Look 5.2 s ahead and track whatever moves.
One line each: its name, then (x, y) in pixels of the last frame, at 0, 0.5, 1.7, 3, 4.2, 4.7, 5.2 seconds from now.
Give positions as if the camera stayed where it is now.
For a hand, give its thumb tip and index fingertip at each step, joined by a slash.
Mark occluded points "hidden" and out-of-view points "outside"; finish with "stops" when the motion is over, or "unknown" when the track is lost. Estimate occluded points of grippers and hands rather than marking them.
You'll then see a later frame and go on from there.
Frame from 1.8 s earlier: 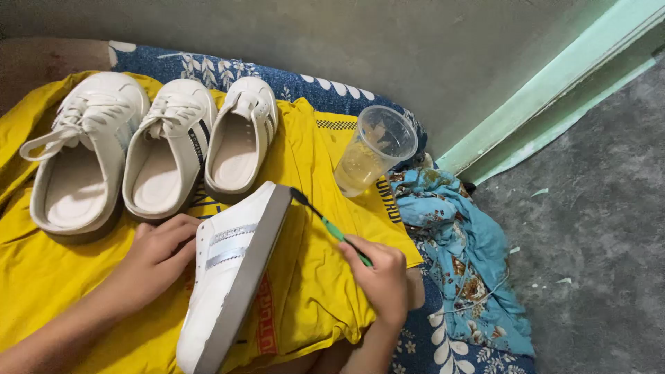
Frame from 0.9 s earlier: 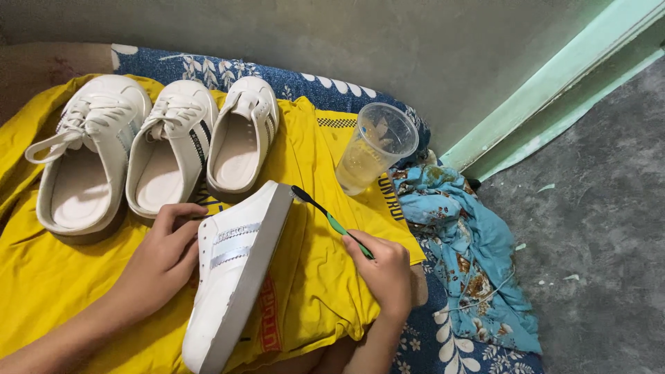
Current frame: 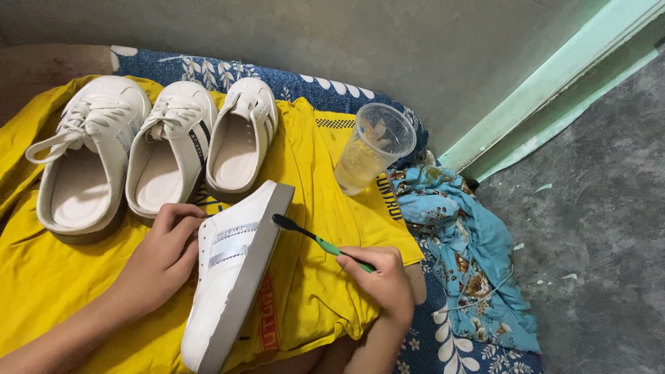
green and black toothbrush: (323, 243) (324, 236) (335, 217) (329, 226) (323, 237) (326, 226) (326, 234)
left hand: (199, 239)/(207, 229) (197, 241)/(208, 228) (200, 240)/(209, 228) (200, 239)/(209, 227) (199, 244)/(209, 230) (186, 252)/(208, 226) (197, 244)/(210, 228)
right hand: (339, 260)/(339, 249) (339, 254)/(340, 240) (347, 233)/(352, 229) (341, 244)/(344, 229) (337, 250)/(338, 233) (340, 244)/(343, 223) (340, 248)/(342, 231)

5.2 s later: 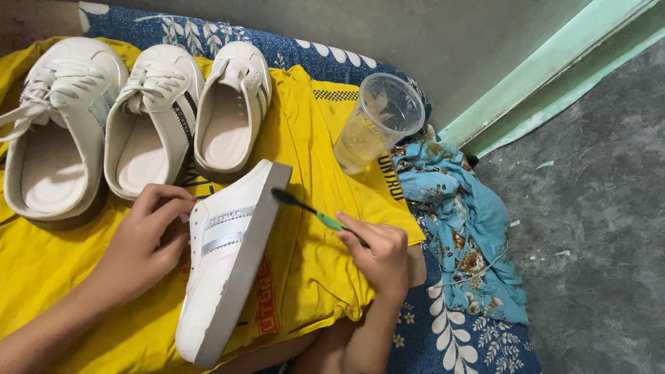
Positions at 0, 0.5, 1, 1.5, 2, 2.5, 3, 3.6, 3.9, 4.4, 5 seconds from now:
green and black toothbrush: (322, 218) (322, 217) (325, 213) (321, 220) (330, 203) (325, 214) (316, 232) (323, 216) (325, 208) (323, 215) (327, 211)
right hand: (336, 234)/(339, 216) (336, 232)/(338, 217) (338, 231)/(341, 214) (334, 235)/(336, 219) (344, 220)/(348, 210) (337, 231)/(340, 219) (333, 245)/(330, 231) (337, 233)/(338, 219) (340, 226)/(342, 215) (338, 231)/(338, 221) (337, 226)/(345, 216)

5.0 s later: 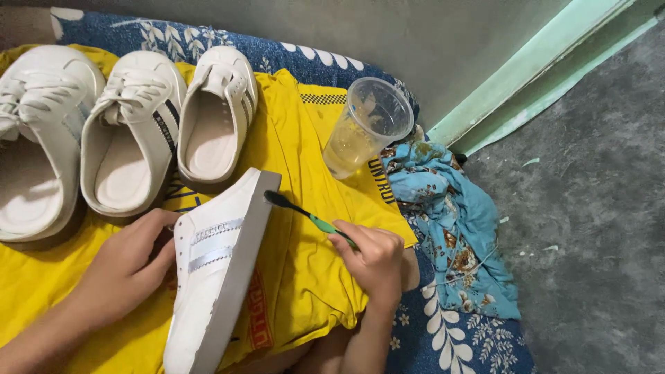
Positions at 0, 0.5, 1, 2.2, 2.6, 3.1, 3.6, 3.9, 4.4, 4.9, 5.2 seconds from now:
green and black toothbrush: (316, 220) (320, 210) (321, 213) (305, 244) (313, 225) (313, 236) (317, 222) (315, 232) (315, 234) (307, 250) (309, 249)
right hand: (327, 235)/(335, 225) (337, 225)/(341, 222) (335, 229)/(342, 224) (323, 255)/(327, 243) (326, 242)/(331, 230) (327, 249)/(329, 240) (332, 239)/(337, 229) (327, 247)/(335, 235) (334, 248)/(332, 239) (325, 262)/(321, 248) (325, 260)/(324, 246)

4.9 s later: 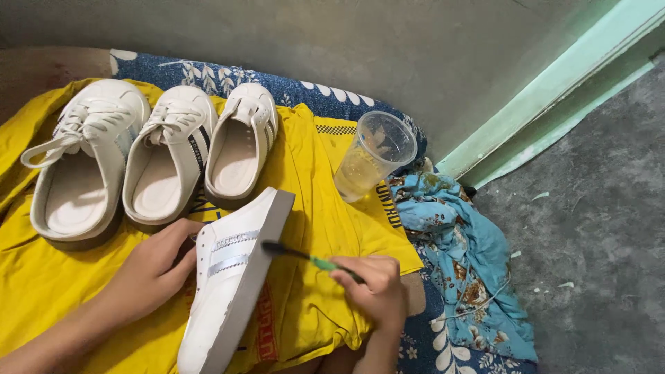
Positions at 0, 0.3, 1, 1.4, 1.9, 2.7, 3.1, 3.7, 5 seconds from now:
green and black toothbrush: (316, 262) (317, 261) (318, 252) (326, 244) (453, 105) (499, 116) (450, 124) (432, 125) (417, 127)
right hand: (332, 273)/(329, 261) (332, 272)/(332, 260) (332, 264)/(334, 255) (343, 258)/(343, 241) (454, 167)/(436, 157) (525, 120)/(496, 111) (462, 106)/(439, 110) (442, 115)/(424, 105) (427, 116)/(411, 119)

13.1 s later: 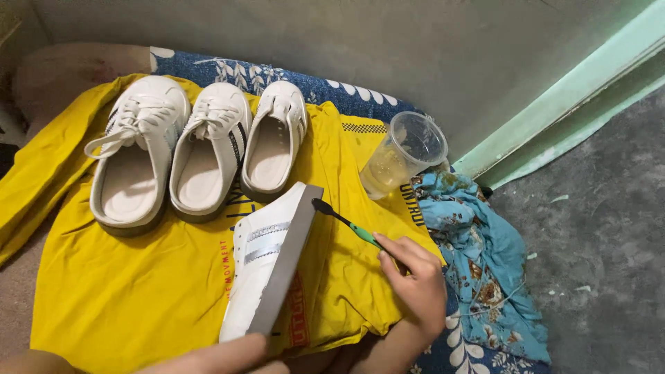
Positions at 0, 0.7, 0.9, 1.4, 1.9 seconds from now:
left hand: outside/(311, 360) (215, 258)/(207, 269) (224, 225)/(218, 226) (212, 232)/(221, 230) (232, 234)/(234, 233)
right hand: (380, 253)/(376, 233) (383, 248)/(380, 237) (383, 239)/(379, 231) (376, 244)/(373, 235) (376, 250)/(372, 242)

